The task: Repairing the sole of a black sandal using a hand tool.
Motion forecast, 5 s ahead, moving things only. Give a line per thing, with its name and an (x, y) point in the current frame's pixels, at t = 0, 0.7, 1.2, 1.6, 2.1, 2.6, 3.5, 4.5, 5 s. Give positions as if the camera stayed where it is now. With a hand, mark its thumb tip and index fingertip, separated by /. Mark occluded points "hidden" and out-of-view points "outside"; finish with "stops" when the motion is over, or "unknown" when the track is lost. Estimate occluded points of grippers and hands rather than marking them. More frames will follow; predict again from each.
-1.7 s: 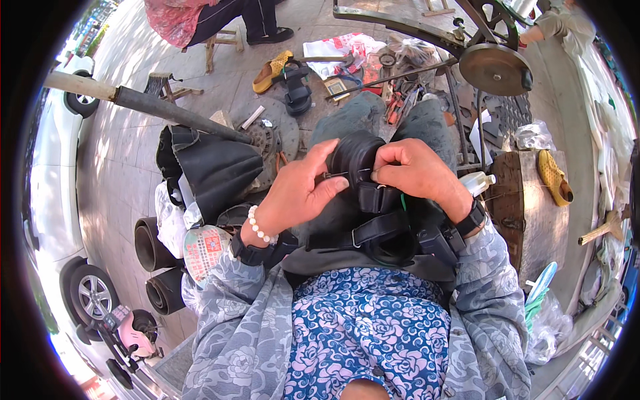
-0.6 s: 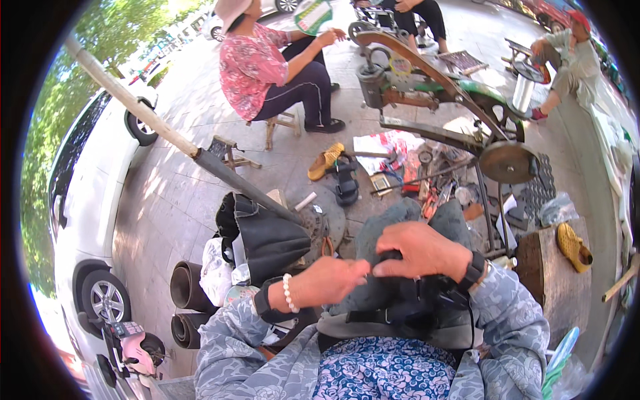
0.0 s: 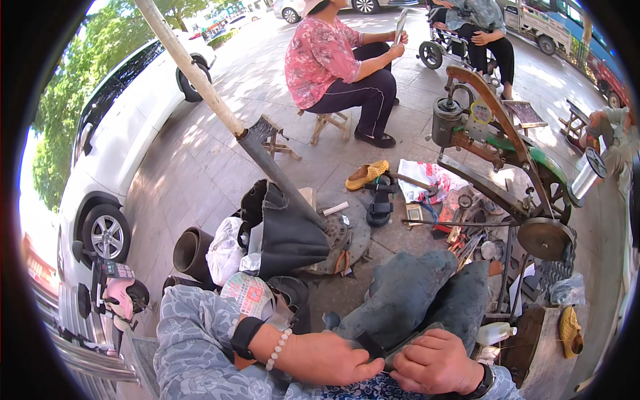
black strapped sandal: (380, 357) (425, 322) (455, 321) (471, 334) (467, 333) (469, 326) (477, 310) (418, 324) (421, 319)
metal stitching awl: hidden (293, 298) (404, 284) (427, 278) (489, 270) (441, 299) (389, 326) (288, 323) (297, 290)
left hand: (349, 372)/(378, 362) (297, 310)/(298, 308) (411, 304)/(411, 306) (438, 297)/(451, 286) (494, 284)/(511, 260) (447, 321)/(444, 322) (400, 338)/(400, 342) (293, 313)/(295, 318) (300, 296)/(303, 286)
right hand: (395, 373)/(401, 365) (426, 284)/(426, 284) (507, 263)/(501, 265) (535, 281)/(518, 291) (517, 281)/(506, 285) (530, 276)/(521, 278) (535, 270)/(528, 252) (415, 266)/(422, 274) (454, 279)/(445, 262)

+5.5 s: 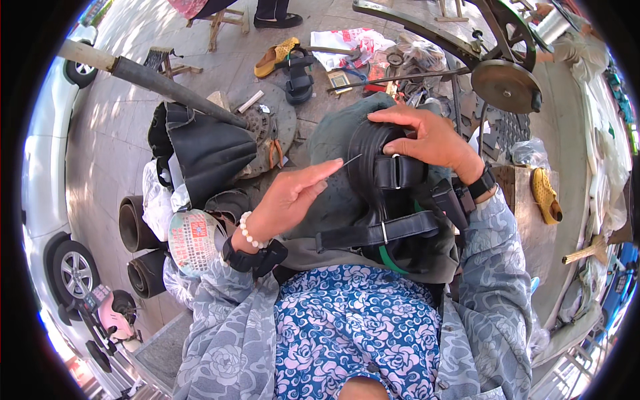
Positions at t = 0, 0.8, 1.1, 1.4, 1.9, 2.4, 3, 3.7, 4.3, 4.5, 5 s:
black strapped sandal: (388, 190) (394, 199) (395, 193) (390, 194) (372, 193) (368, 195) (383, 198) (384, 194) (387, 201) stops
metal stitching awl: (346, 164) (358, 167) (360, 161) (356, 165) (343, 163) (338, 162) (350, 165) (351, 165) (355, 166) (359, 163) (362, 165)
left hand: (319, 187)/(339, 163) (335, 186)/(353, 166) (334, 183)/(351, 164) (329, 186)/(350, 162) (318, 183)/(337, 168) (310, 176)/(333, 163) (309, 183)/(345, 167) (314, 183)/(341, 169) (308, 179)/(346, 165) (312, 179)/(350, 165) (322, 175)/(356, 164)
right hand: (390, 151)/(372, 120) (395, 154)/(378, 125) (392, 150)/(377, 123) (389, 156)/(376, 128) (372, 155)/(361, 127) (371, 158)/(358, 131) (385, 161)/(371, 132) (392, 155)/(377, 131) (393, 159)/(376, 137) (395, 158)/(375, 136) (392, 156)/(390, 140)

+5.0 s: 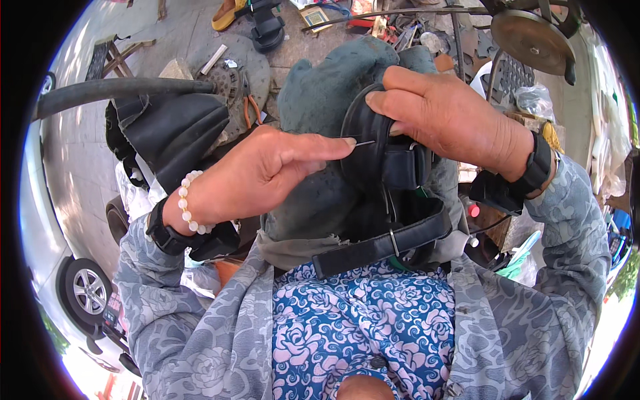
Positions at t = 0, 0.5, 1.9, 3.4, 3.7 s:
black strapped sandal: (388, 180) (385, 183) (378, 189) (361, 165) (361, 165)
metal stitching awl: (360, 144) (360, 145) (349, 152) (298, 140) hidden
left hand: (307, 163)/(352, 144) (314, 163)/(355, 145) (314, 171)/(343, 153) (295, 145)/(291, 143) unknown
right hand: (399, 126)/(398, 109) (398, 131)/(399, 111) (387, 133)/(388, 116) (428, 166)/(426, 153) (437, 174)/(437, 167)

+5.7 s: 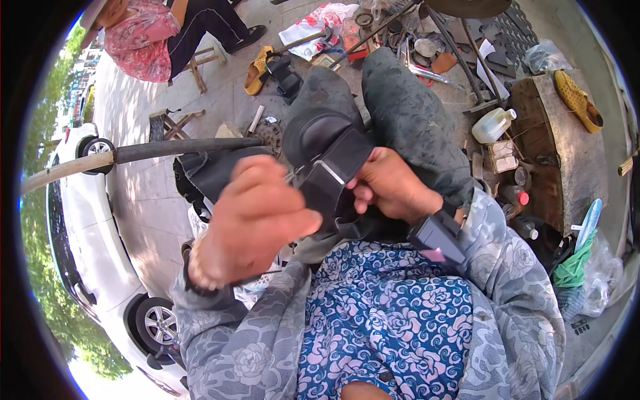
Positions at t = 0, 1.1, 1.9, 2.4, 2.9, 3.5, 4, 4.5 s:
black strapped sandal: (325, 170) (332, 165) (330, 171) (335, 161) (335, 162) (341, 162) (340, 163) (341, 167)
left hand: (294, 225)/(311, 213) (314, 232)/(319, 200) (324, 217)/(327, 165) (346, 181)/(328, 154) (353, 186)/(328, 154) (349, 180)/(326, 153) (322, 191)/(313, 163) (318, 169)/(322, 167)
right hand: (346, 176)/(346, 176) (355, 147)/(354, 167) (346, 161)/(347, 182) (349, 159)/(350, 179) (348, 175)/(353, 181) (359, 154)/(369, 154) (358, 165)/(362, 170) (357, 164)/(358, 169)

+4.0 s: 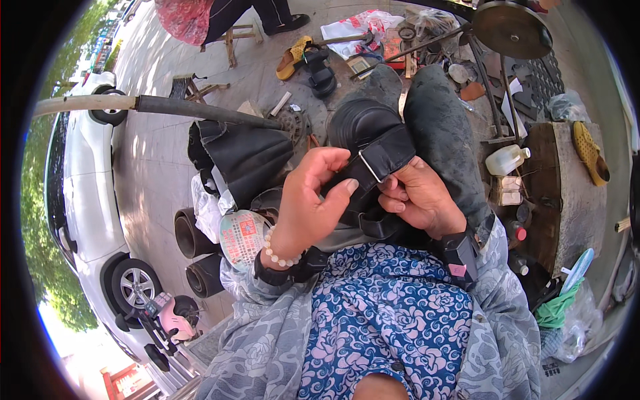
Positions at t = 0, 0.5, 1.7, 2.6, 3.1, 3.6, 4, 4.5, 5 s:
black strapped sandal: (368, 160) (369, 164) (370, 163) (369, 168) (368, 162) (379, 164) (377, 164) (384, 151) (393, 179)
metal stitching awl: hidden hidden (331, 152) (327, 168) (336, 162) (345, 159) (329, 162) (340, 147) (350, 168)
left hand: (348, 182)/(346, 154) (351, 160)/(354, 159) (329, 146)/(328, 140) (335, 170)/(315, 168) (342, 168)/(325, 167) (347, 167)/(338, 159) (351, 168)/(334, 156) (343, 155)/(326, 142) (344, 184)/(338, 172)
right hand: (385, 166)/(388, 171) (385, 164)/(386, 169) (393, 160)/(392, 164) (379, 175)/(377, 170) (377, 178)/(381, 177) (394, 181)/(397, 171) (390, 180)/(391, 177) (419, 161)/(408, 154) (364, 152)/(357, 127)

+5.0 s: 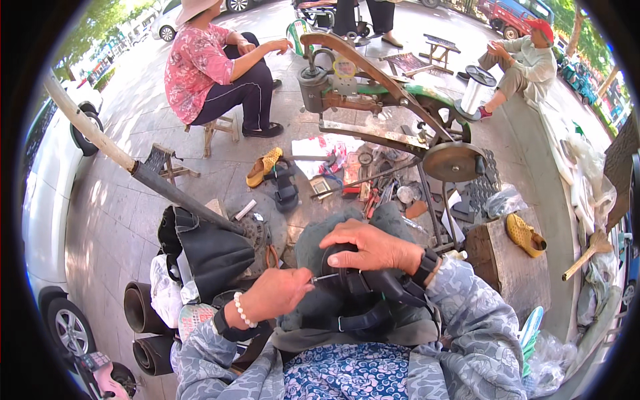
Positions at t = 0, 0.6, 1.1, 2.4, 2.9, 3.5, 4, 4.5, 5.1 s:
black strapped sandal: (355, 288) (346, 288) (345, 284) (358, 276) stops
metal stitching awl: (318, 279) (305, 283) (262, 323) (262, 271) (264, 278) (306, 254) (274, 285) (248, 295) (260, 292)
left hand: (313, 291)/(308, 281) (294, 296)/(319, 281) (247, 329)/(263, 318) (266, 265)/(276, 267) (281, 280)/(281, 272) (315, 255)/(317, 251) (283, 291)/(286, 294) (267, 307)/(268, 308) (277, 292)/(278, 295)
right hand: (334, 267)/(327, 247) (325, 266)/(330, 256) (329, 267)/(336, 256) (358, 221)/(348, 217) (403, 285)/(400, 275) (389, 292)/(390, 287) (402, 295)/(398, 298) (413, 268)/(410, 280) (447, 249)/(444, 262)

